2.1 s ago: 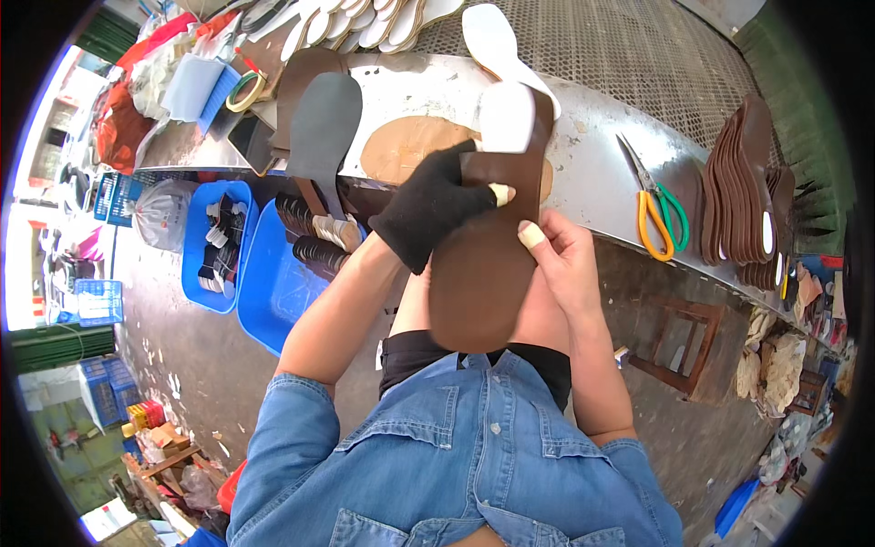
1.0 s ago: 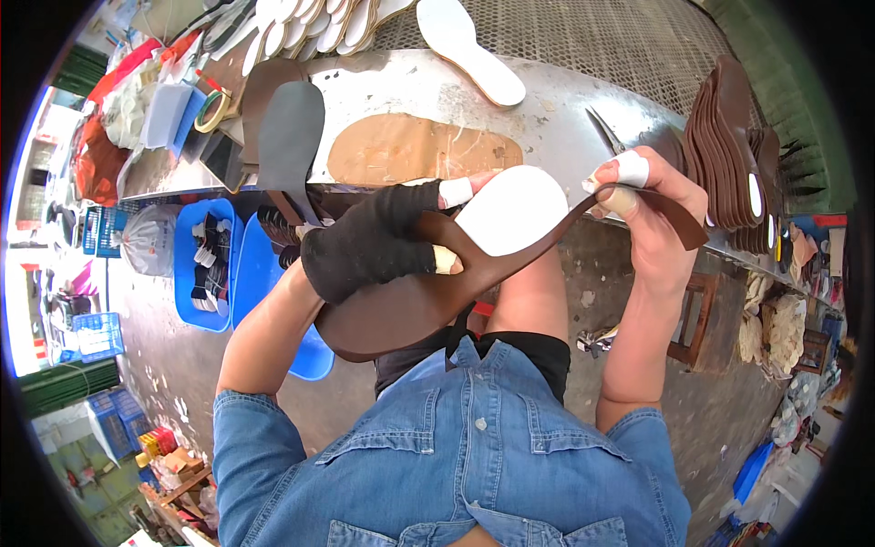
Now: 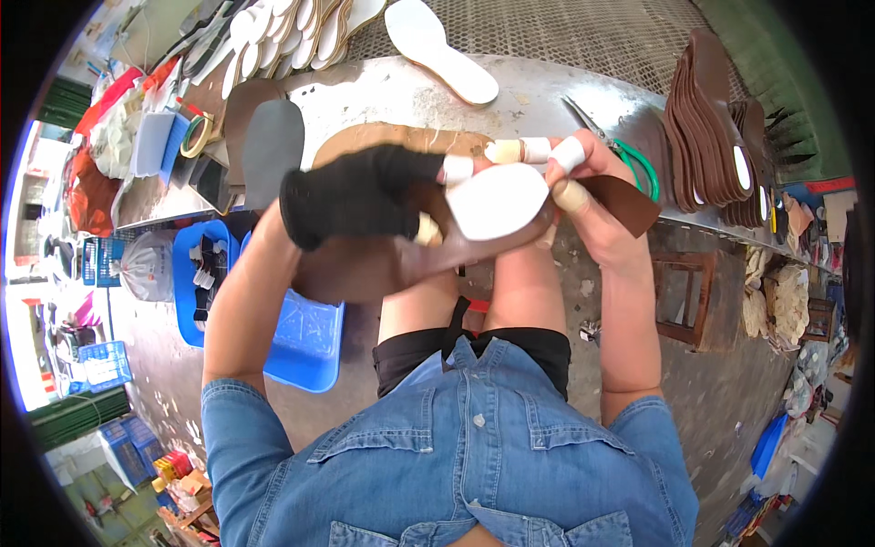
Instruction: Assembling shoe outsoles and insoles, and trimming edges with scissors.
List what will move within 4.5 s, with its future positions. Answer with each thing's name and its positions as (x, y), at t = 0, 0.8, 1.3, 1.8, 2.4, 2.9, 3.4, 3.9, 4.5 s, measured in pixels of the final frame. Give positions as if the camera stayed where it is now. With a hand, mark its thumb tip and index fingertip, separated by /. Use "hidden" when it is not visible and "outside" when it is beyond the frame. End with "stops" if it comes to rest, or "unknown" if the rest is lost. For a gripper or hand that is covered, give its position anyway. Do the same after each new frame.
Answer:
insole wrapped in brown leather: (431, 243) (433, 115) (477, 148) (477, 143) (478, 155) (485, 156) (447, 137) (424, 126) (424, 123)
left hand: (413, 238)/(463, 193) (421, 105)/(444, 107) (450, 149)/(482, 158) (472, 167)/(483, 170) (463, 172)/(477, 170) (461, 182)/(482, 169) (435, 161)/(451, 143) (402, 149)/(433, 140) (428, 150)/(428, 148)
right hand: (544, 198)/(542, 189) (537, 211)/(545, 188) (530, 184)/(557, 155) (510, 187)/(524, 140) (488, 222)/(489, 202) (494, 239)/(467, 163) (502, 181)/(511, 203) (482, 177)/(489, 180) (465, 194)/(465, 181)

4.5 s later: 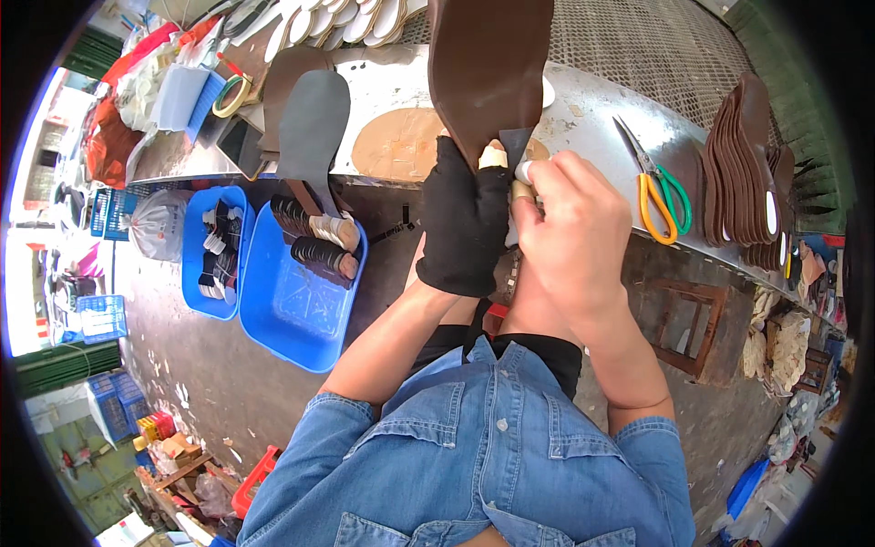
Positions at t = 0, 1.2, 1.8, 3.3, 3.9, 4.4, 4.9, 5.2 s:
insole wrapped in brown leather: (492, 116) (463, 125) (415, 152) (506, 159) (499, 152) (532, 153) (566, 181) (569, 181)
left hand: (495, 144)/(489, 142) (492, 152)/(502, 143) (490, 173)/(493, 140) (488, 165)/(510, 140) (494, 183)/(495, 148) (515, 198)/(520, 173) (542, 181)/(542, 174) (553, 198)/(541, 196)
right hand: (523, 195)/(527, 182) (536, 203)/(537, 204) (550, 184)/(540, 186) (521, 289)/(511, 255) (525, 198)/(520, 208) (557, 204)/(546, 205) (593, 167)/(571, 139) (580, 168)/(562, 143)

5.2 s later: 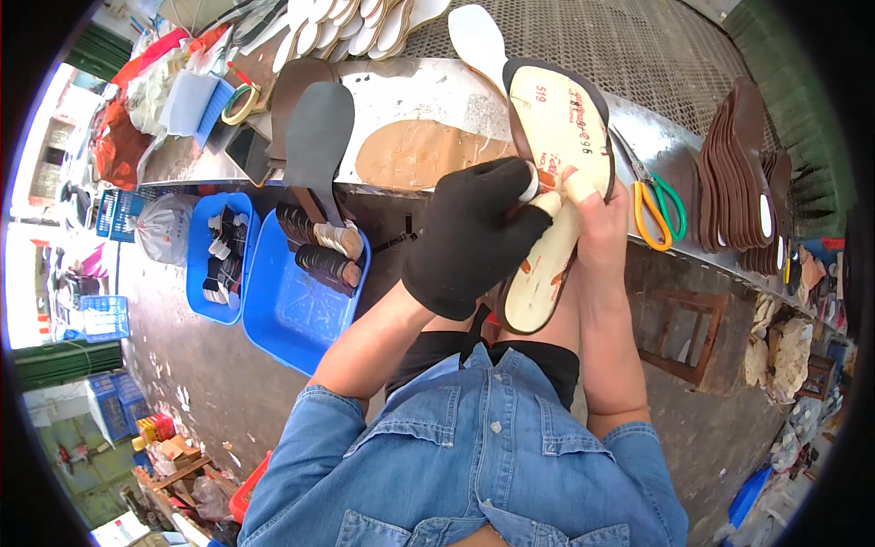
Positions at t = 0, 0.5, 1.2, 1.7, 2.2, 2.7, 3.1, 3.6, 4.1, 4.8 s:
insole wrapped in brown leather: (558, 189) (581, 202) (534, 136) (523, 131) (525, 150) (523, 162) (518, 164) (512, 197) (519, 191) (542, 190)
left hand: (542, 205)/(531, 203) (565, 217)/(565, 215) (511, 188)/(519, 137) (495, 187)/(511, 134) (502, 194)/(501, 150) (512, 208)/(515, 175) (507, 208)/(513, 174) (515, 219)/(526, 178) (499, 196)/(508, 177) (529, 239)/(523, 236)
right hand: (568, 177)/(553, 153) (618, 172)/(551, 168) (548, 157)/(555, 141) (533, 156)/(541, 158) (529, 188)/(540, 194) (528, 158)/(535, 144) (523, 163)/(531, 164) (510, 176)/(552, 155) (554, 177)/(544, 173) (590, 161)/(572, 147)

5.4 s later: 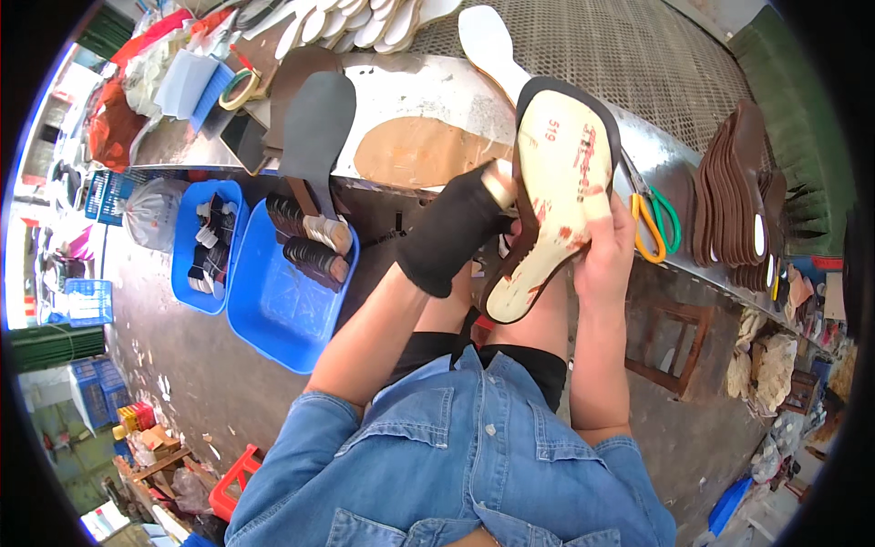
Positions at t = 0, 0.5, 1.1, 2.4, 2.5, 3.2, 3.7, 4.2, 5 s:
insole wrapped in brown leather: (555, 198) (533, 195) (548, 206) (770, 173) (770, 175) (758, 174) stops
brown leather cover with dark grey backing: (316, 127) (316, 127) (316, 127) (316, 127) (316, 127) (331, 124) (460, 169) (490, 214) (515, 166)
white insole board with printed cream underside: (494, 52) (494, 52) (494, 52) (494, 52) (494, 52) (494, 52) (494, 52) (508, 57) (614, 201)
left hand: (523, 179)/(537, 181) (487, 130)/(519, 158) (514, 166)/(518, 191) (512, 231)/(518, 216) (515, 234)/(520, 220) (299, 108)/(286, 105) (413, 152)/(410, 140) (468, 192)/(478, 199) (471, 156)/(469, 127)
right hand: (591, 197)/(569, 177) (586, 203)/(549, 196) (595, 179)/(561, 169) (756, 208)/(774, 203) (758, 208)/(776, 205) (503, 208)/(506, 197) (490, 194)/(494, 150) (518, 88)/(536, 66) (628, 253)/(620, 206)

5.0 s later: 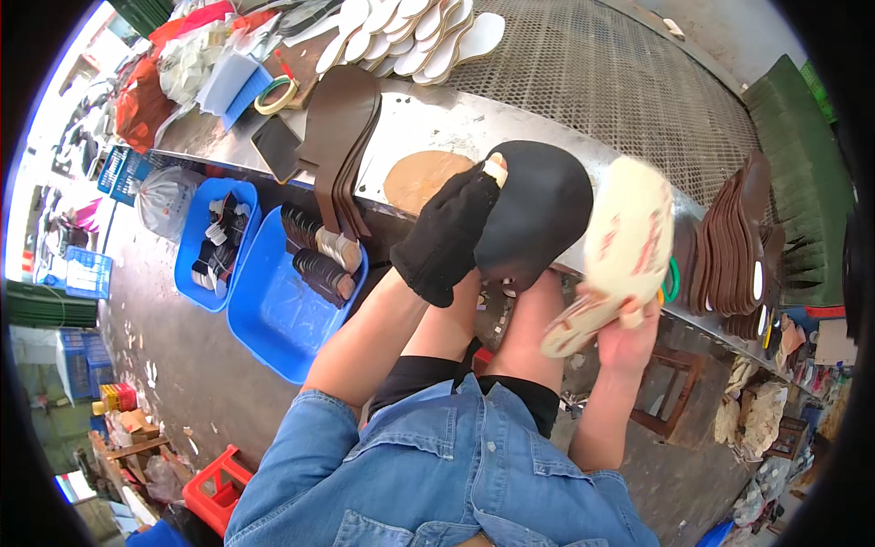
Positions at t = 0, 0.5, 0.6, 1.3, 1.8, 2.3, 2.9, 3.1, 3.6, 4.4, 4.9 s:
brown leather cover with dark grey backing: (530, 212) (540, 164) (545, 164) (484, 194) (458, 210) (486, 217) (463, 214) (459, 211) (484, 243) (536, 255) (517, 255)
white insole board with printed cream underside: (618, 253) (539, 257) (543, 258) (535, 208) (509, 212) (535, 212) (517, 209) (512, 209) (535, 232) (563, 287) (537, 137)
left hand: (495, 202)/(495, 174) (479, 180)/(497, 179) (494, 183)/(514, 195) (511, 245)/(526, 223) (502, 228)/(510, 219) (526, 253)/(526, 228) (518, 233)/(520, 200) (519, 230)/(518, 199) (534, 289)/(541, 242) (513, 235)/(513, 205) (518, 228)/(521, 217)
right hand: (626, 300)/(623, 257) (559, 289)/(562, 254) (559, 285)/(561, 254) (565, 279)/(547, 275) (547, 279)/(540, 277) (561, 261)/(561, 229) (567, 249)/(552, 240) (553, 257)/(553, 252) (608, 208)/(560, 218) (596, 242)/(569, 236) (519, 287)/(534, 243)

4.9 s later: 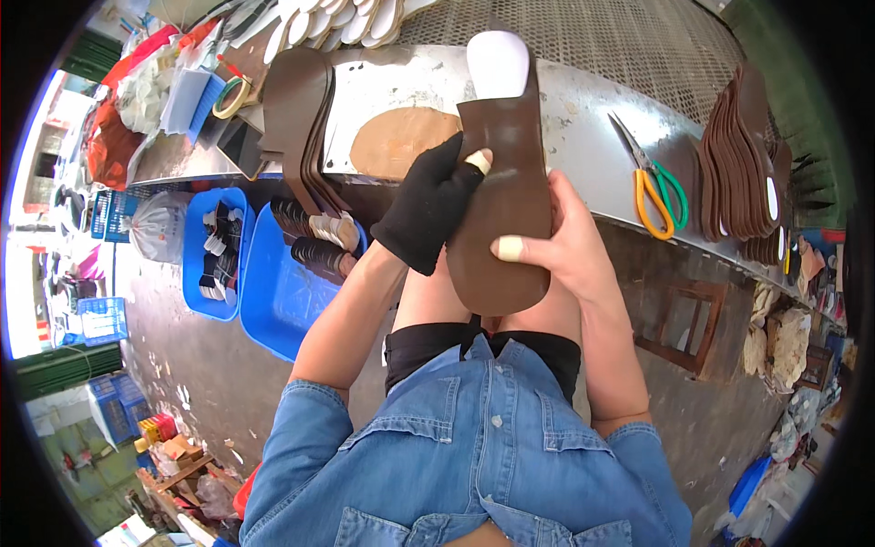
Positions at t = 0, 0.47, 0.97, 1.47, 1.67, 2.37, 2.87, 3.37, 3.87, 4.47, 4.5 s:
brown leather cover with dark grey backing: (500, 198) (499, 190) (490, 183) (501, 200) (495, 200) (467, 229) (459, 266) (466, 299) (483, 94) (489, 75) (492, 76)
white insole board with printed cream underside: (498, 68) (493, 59) (460, 59) (463, 73) (491, 80) (534, 117) (550, 167) (553, 230) (576, 135) (529, 166) (531, 171)
left hand: (491, 168)/(495, 155) (495, 198)/(487, 167) (476, 164)/(476, 145) (486, 162)/(474, 152) (484, 159)/(479, 141) (472, 188)/(468, 167) (480, 224)/(497, 158) (478, 274)/(525, 204) (492, 177)/(515, 179) (496, 101)/(508, 102) (499, 102)/(512, 104)
right hand: (502, 232)/(513, 182) (533, 173)/(537, 171) (523, 193)/(522, 190) (527, 207)/(526, 199) (524, 218)/(519, 212) (633, 199)/(624, 166) (600, 212)/(620, 195) (619, 204)/(625, 171) (615, 178)/(625, 163) (601, 231)/(607, 218) (605, 233)/(611, 220)

